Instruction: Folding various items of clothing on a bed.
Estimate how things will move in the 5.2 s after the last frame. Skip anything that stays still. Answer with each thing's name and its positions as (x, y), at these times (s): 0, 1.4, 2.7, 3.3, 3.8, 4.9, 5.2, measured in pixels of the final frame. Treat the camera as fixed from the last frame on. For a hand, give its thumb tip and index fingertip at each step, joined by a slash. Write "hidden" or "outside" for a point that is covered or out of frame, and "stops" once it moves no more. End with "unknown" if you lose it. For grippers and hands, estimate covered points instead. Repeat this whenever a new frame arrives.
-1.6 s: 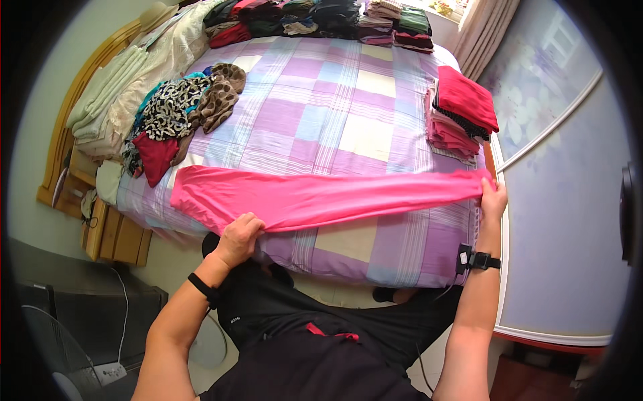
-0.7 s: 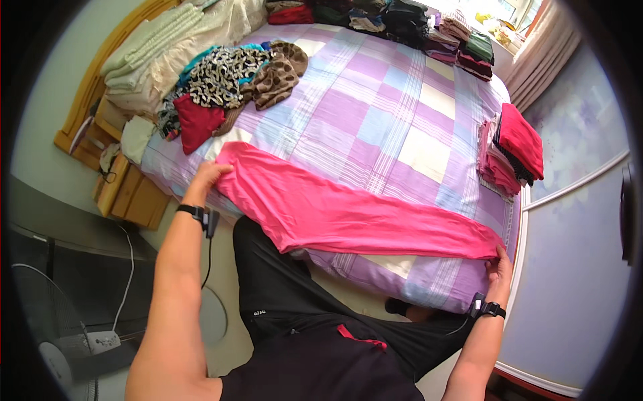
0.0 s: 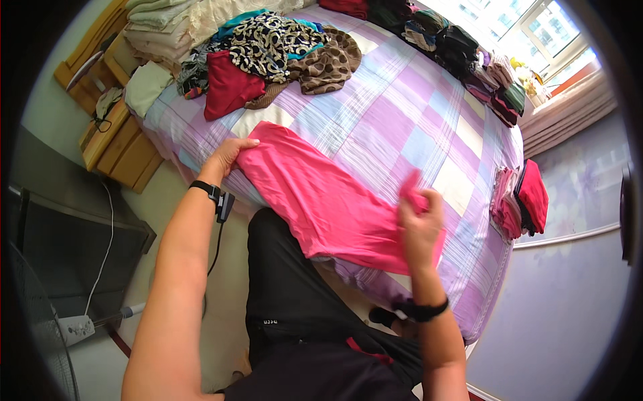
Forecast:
pink pants: (337, 213) (321, 195) (402, 240) (422, 254) (423, 253) (400, 239) (405, 238)
left hand: (257, 140)/(259, 145) (261, 145)/(260, 140) (356, 193)/(350, 184) (410, 238)/(405, 216) (411, 261)/(425, 237) (387, 223)/(374, 218) (385, 240)/(365, 232)
right hand: (404, 198)/(414, 197) (387, 226)/(390, 228) (456, 265)/(456, 266) (455, 265)/(455, 264) (453, 268)/(457, 266) (409, 255)/(416, 241) (395, 259)/(405, 244)

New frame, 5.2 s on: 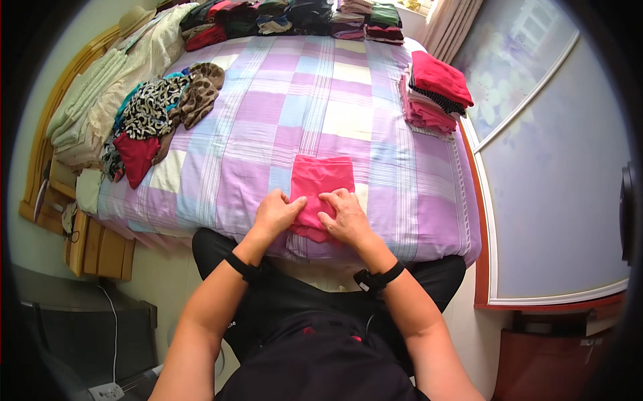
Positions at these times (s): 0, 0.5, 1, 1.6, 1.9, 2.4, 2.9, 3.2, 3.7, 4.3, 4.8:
pink pants: (321, 190) (325, 183) (355, 182) (362, 202) (359, 201) (362, 204) (365, 204) (365, 209) (377, 202) (377, 67) (365, 93)
left hand: (304, 203)/(286, 207) (308, 198)/(301, 207) (316, 184)/(319, 177) (320, 188)/(318, 195) (349, 182)/(345, 189) (342, 181)/(338, 187) (341, 183)/(339, 185) (339, 193)/(337, 195) (259, 166)/(255, 174) stops
right hand: (321, 214)/(323, 196) (311, 197)/(318, 190) (363, 175)/(360, 167) (387, 194)/(401, 192) (375, 184)/(391, 183) (381, 202)/(389, 205) (378, 215)/(378, 210) (386, 217)/(385, 211) (404, 196)/(399, 190) (402, 71)/(397, 68) (384, 105)/(384, 107)

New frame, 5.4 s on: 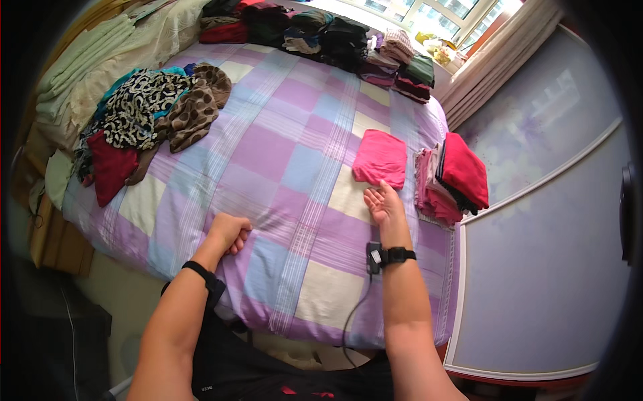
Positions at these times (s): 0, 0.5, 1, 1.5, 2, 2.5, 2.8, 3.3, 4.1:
pink pants: (380, 158) (381, 156) (401, 121) (387, 142) (381, 146) stops
red long-sleeved shirt with embroidered flowers: (111, 165) (111, 165) (111, 165) (111, 165) (111, 165) (111, 165) (111, 165) (113, 165) (211, 230)
left hand: (249, 225)/(244, 235) (246, 229)/(241, 239) (247, 229)/(244, 239) (259, 226)/(256, 235) (255, 226)/(253, 236) (254, 228)/(254, 240) (166, 167)/(166, 171) (118, 168)/(112, 163) (146, 189)/(164, 164)
right hand: (382, 179)/(376, 184) (390, 157)/(387, 161) (415, 119)/(411, 116) (400, 152)/(395, 150) (315, 212)/(314, 211) (310, 215)/(310, 213) (311, 217)/(311, 215) unknown

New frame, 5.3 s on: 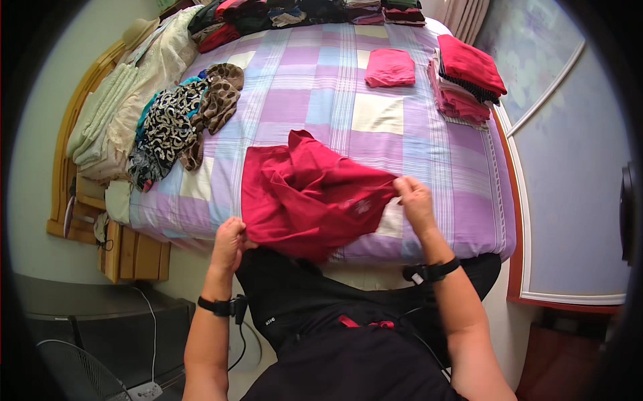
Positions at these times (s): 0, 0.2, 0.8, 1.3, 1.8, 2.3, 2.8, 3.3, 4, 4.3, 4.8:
red long-sleeved shirt with embroidered flowers: (309, 197) (329, 200) (343, 199) (343, 196) (345, 181) stops
left hand: (242, 222)/(244, 224) (266, 254)/(267, 258) (328, 142)/(314, 125) (282, 138)/(282, 135) (292, 156)/(293, 150) (298, 155)/(302, 150) (296, 155)/(299, 149) (293, 156)/(296, 149) (297, 156)/(298, 149) (297, 159)/(297, 153) (298, 153)/(299, 148)
right hand: (397, 180)/(393, 188) (434, 173)/(425, 178) (404, 228)/(414, 208) (422, 191)/(422, 191) (399, 172)/(406, 166) stops

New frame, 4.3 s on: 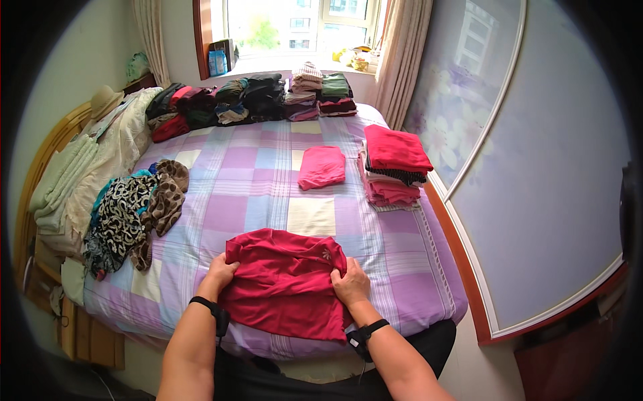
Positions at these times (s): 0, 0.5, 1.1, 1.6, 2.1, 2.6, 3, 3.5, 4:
red long-sleeved shirt with embroidered flowers: (284, 283) (283, 283) (292, 294) (268, 282) (281, 275) (295, 246) (292, 243) (287, 243) (287, 243)
left hand: (239, 263)/(238, 256) (239, 258)/(240, 252) (217, 263)/(225, 259) (146, 227)/(151, 204) (132, 185)/(143, 167) (230, 273)/(223, 262) (262, 292)/(253, 281) (176, 263)/(177, 265) (248, 306)/(244, 308)
right hand: (336, 269)/(344, 264) (338, 266)/(345, 260) (375, 264)/(369, 259) (413, 224)/(405, 214) (432, 187)/(417, 175) (359, 250)/(360, 241) (347, 301)/(354, 294) (428, 239)/(429, 239) (360, 245)/(369, 240)

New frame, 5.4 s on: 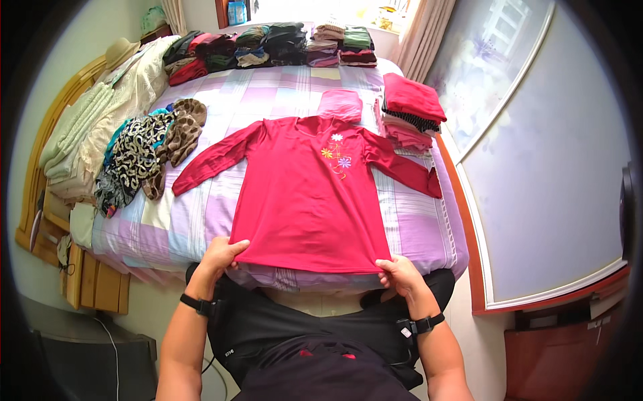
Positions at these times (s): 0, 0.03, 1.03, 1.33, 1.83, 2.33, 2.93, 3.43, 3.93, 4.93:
red long-sleeved shirt with embroidered flowers: (308, 197) (308, 197) (267, 199) (237, 28) (251, 116) (267, 171) (277, 196) stops
left hand: (247, 241)/(245, 249) (246, 243)/(244, 252) (161, 129)/(170, 134) (133, 21)/(127, 30) (177, 156)/(181, 162) (206, 224)/(210, 230) (219, 262)/(218, 272) (212, 171)/(208, 185) (211, 166)/(211, 178) (212, 165)/(214, 176)
right hand: (379, 260)/(379, 261) (380, 261)/(381, 263) (385, 100)/(378, 107) outside (347, 117)/(347, 121) (355, 213)/(354, 216) (368, 254)/(371, 259) (340, 191)/(341, 191) (359, 139)/(362, 142) (334, 124)/(334, 118)

